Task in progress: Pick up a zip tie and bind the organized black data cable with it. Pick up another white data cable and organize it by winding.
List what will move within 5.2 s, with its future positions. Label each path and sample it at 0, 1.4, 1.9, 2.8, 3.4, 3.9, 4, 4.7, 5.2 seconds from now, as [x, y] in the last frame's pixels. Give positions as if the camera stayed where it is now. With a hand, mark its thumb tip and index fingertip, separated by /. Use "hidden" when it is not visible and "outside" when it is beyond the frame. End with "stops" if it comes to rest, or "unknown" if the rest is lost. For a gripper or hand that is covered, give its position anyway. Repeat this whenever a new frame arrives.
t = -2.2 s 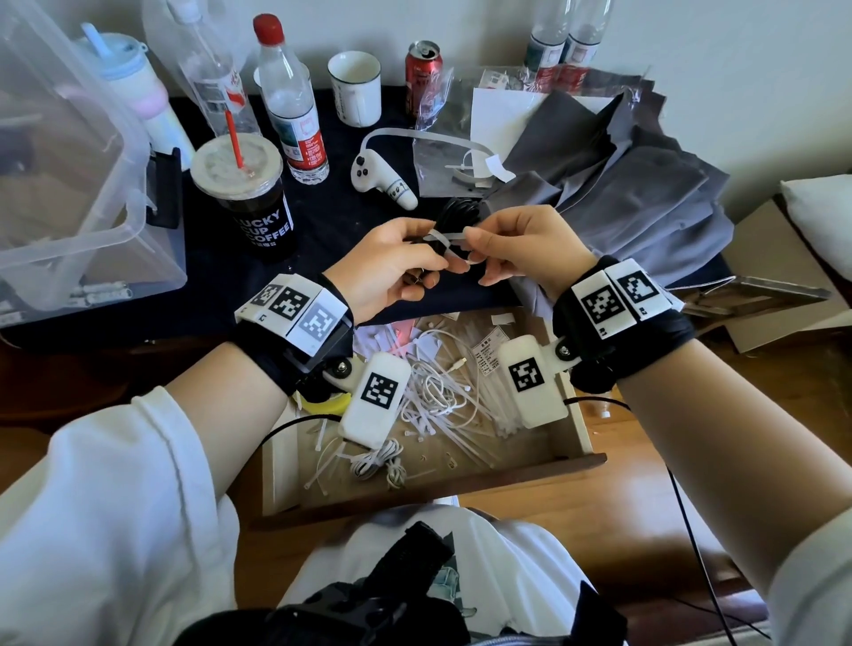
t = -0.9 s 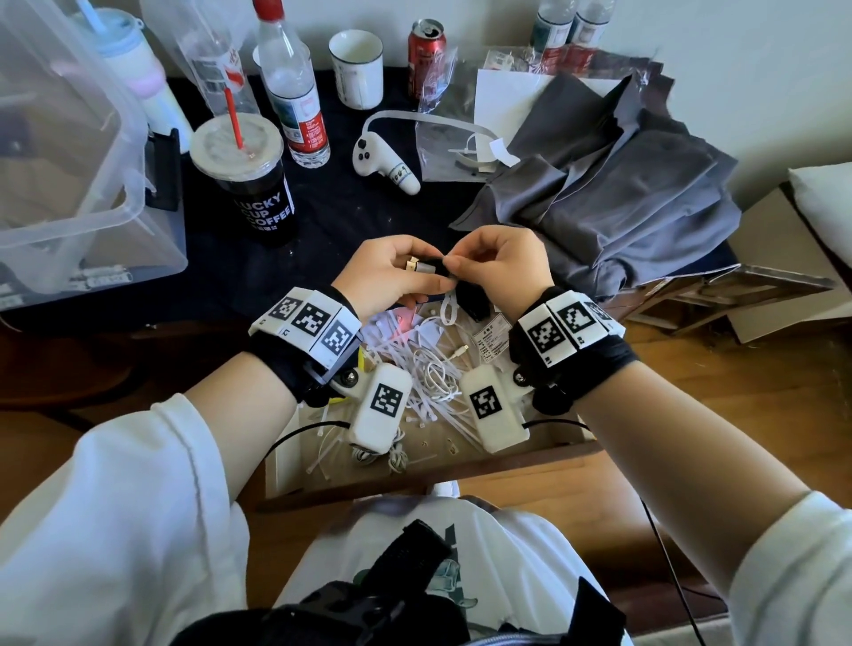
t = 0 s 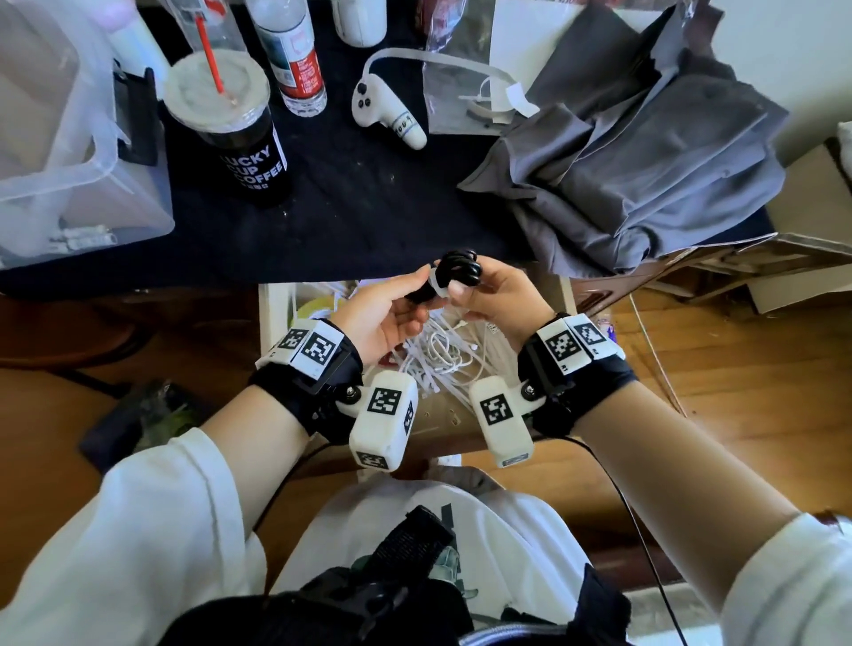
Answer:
coiled black data cable with tie: [451, 273] [426, 405] [416, 394] stops
long tangled white data cable: [450, 350] [450, 350] [450, 350] [466, 300] [468, 282] [469, 243] [467, 243] [397, 148] [358, 142]
left hand: [426, 272]/[440, 281] [376, 391]/[384, 390] [376, 361]/[385, 354] [390, 338]/[391, 333] [426, 348]/[421, 298] [413, 323]/[423, 321] [418, 301]/[427, 299] [397, 136]/[408, 143] [357, 147]/[369, 154]
right hand: [443, 286]/[441, 264] [433, 393]/[429, 386] [431, 374]/[425, 362] [492, 291]/[518, 285] [507, 263]/[534, 264] [521, 226]/[551, 241] [522, 223]/[550, 241] [487, 237]/[486, 189] [488, 220]/[492, 229]

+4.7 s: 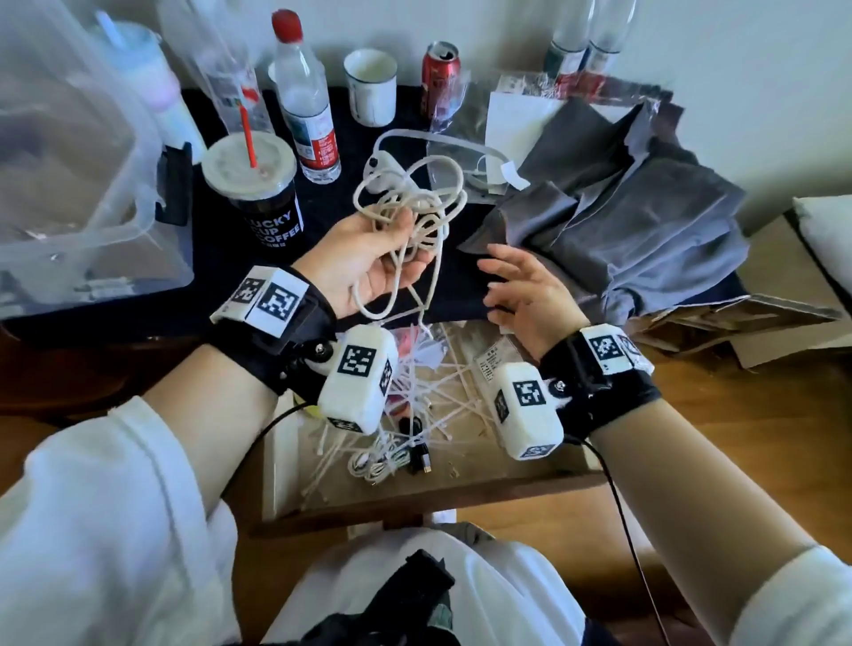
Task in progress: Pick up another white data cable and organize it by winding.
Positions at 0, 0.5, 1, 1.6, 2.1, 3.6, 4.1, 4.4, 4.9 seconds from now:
long tangled white data cable: [410, 220] [375, 213] [373, 226] [423, 221] [435, 233] [439, 264] [437, 276] [440, 263] [443, 261]
left hand: [411, 210]/[421, 217] [375, 217]/[385, 224] [372, 223]/[381, 236] [422, 243]/[415, 236] [434, 252]/[430, 248] [430, 268]/[433, 277] [413, 274]/[418, 284] [421, 272]/[428, 288] [465, 281]/[455, 269]
right hand: [487, 295]/[486, 254] [488, 280]/[492, 289] [542, 196]/[522, 221] [477, 291]/[485, 293] [495, 229]/[496, 227] [468, 248]/[490, 260] [487, 251]/[522, 262] [492, 270]/[508, 217] [473, 262]/[475, 261]

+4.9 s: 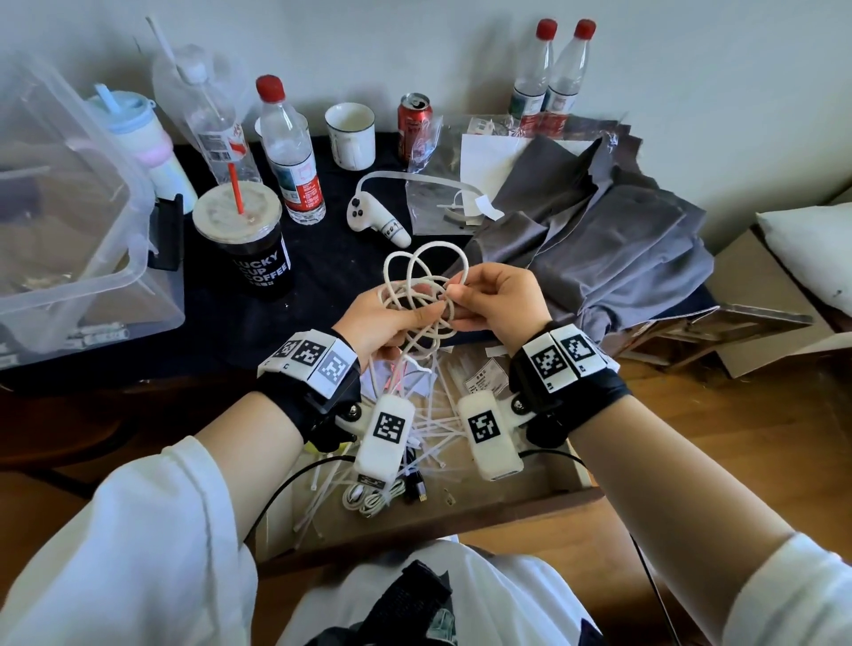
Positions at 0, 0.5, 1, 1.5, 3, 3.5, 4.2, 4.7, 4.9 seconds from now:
long tangled white data cable: [422, 290] [383, 325] [407, 298] [423, 297] [409, 306] [412, 290] [413, 282] [399, 312] [371, 315]
left hand: [443, 307]/[434, 297] [396, 329]/[383, 334] [402, 304]/[409, 303] [417, 291]/[428, 302] [384, 310]/[390, 318] [390, 294]/[398, 303] [399, 291]/[407, 302] [378, 327]/[383, 340] [355, 331]/[361, 341]
right hand: [449, 289]/[450, 288] [501, 242]/[504, 252] [444, 309]/[449, 330] [452, 287]/[453, 290] [543, 259]/[518, 302] [539, 268]/[507, 308] [448, 297]/[453, 300] [506, 254]/[500, 265] [530, 266]/[522, 277]

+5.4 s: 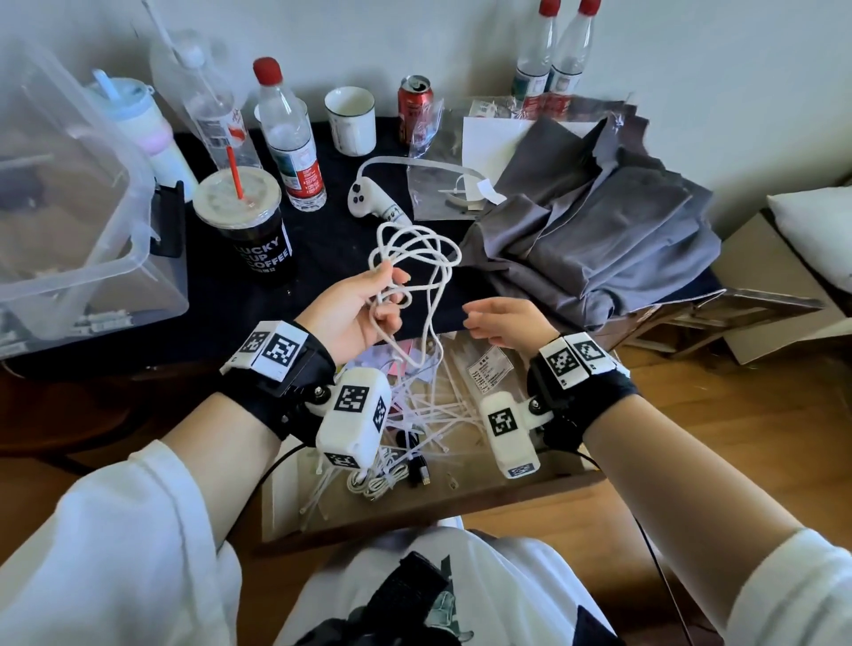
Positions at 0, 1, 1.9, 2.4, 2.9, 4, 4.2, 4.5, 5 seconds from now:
long tangled white data cable: [414, 266] [436, 290] [448, 294] [441, 290] [438, 283] [423, 267] [421, 262] [420, 258] [435, 279]
left hand: [388, 261]/[405, 277] [402, 288]/[411, 288] [426, 317]/[427, 326] [435, 307]/[436, 317] [435, 304]/[439, 309] [376, 268]/[379, 281] [373, 265]/[374, 276] [384, 266]/[380, 275] [397, 269]/[397, 288]
right hand: [470, 314]/[463, 309] [468, 294]/[455, 281] [493, 244]/[487, 258] [462, 253]/[462, 262] [431, 288]/[432, 293] [457, 272]/[472, 268] [454, 264]/[470, 265] [441, 270]/[458, 255] [453, 263]/[464, 263]

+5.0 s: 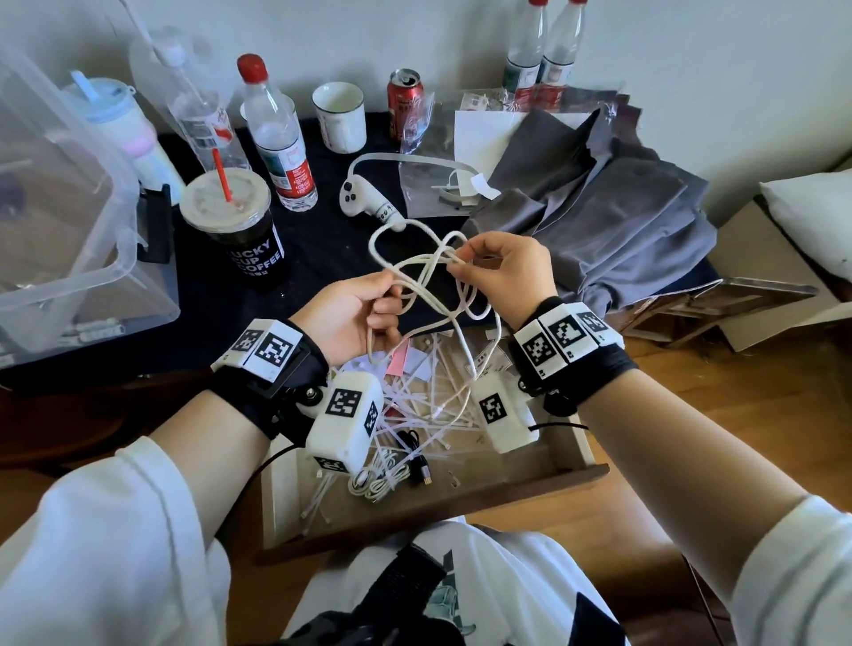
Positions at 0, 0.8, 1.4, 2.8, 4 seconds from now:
long tangled white data cable: [431, 280] [414, 279] [405, 290] [390, 312] [355, 309]
left hand: [392, 271]/[393, 290] [350, 267]/[357, 289] [335, 279]/[344, 298] [323, 290]/[335, 308] [287, 296]/[294, 309]
right hand: [449, 263]/[461, 263] [472, 246]/[488, 274] [505, 245]/[509, 270] [490, 298]/[487, 310] [538, 274]/[537, 295]

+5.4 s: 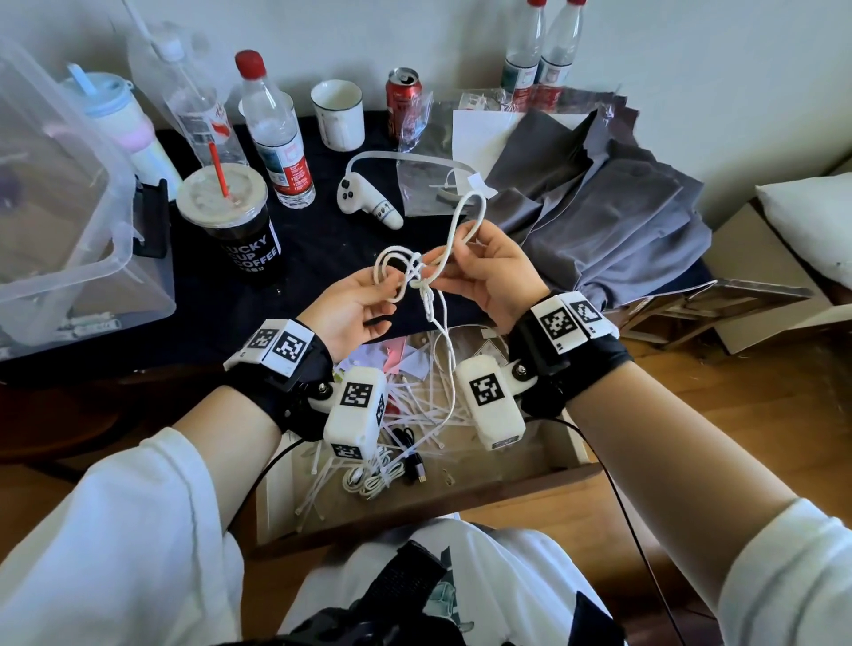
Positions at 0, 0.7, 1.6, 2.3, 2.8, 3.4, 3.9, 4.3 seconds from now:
long tangled white data cable: [418, 273] [402, 292] [378, 300] [404, 251] [393, 295] [379, 320] [408, 278] [397, 285]
left hand: [400, 277]/[402, 279] [348, 271]/[332, 281] [340, 269]/[319, 270] [381, 247]/[352, 250] [335, 278]/[317, 282] [329, 285]/[304, 290] [386, 265]/[360, 267] [334, 249]/[309, 258]
right hand: [452, 244]/[452, 243] [527, 216]/[512, 224] [527, 332]/[519, 325] [382, 328]/[404, 318] [463, 327]/[460, 325] [516, 365]/[508, 347] [443, 362]/[457, 353] [473, 368]/[487, 389]

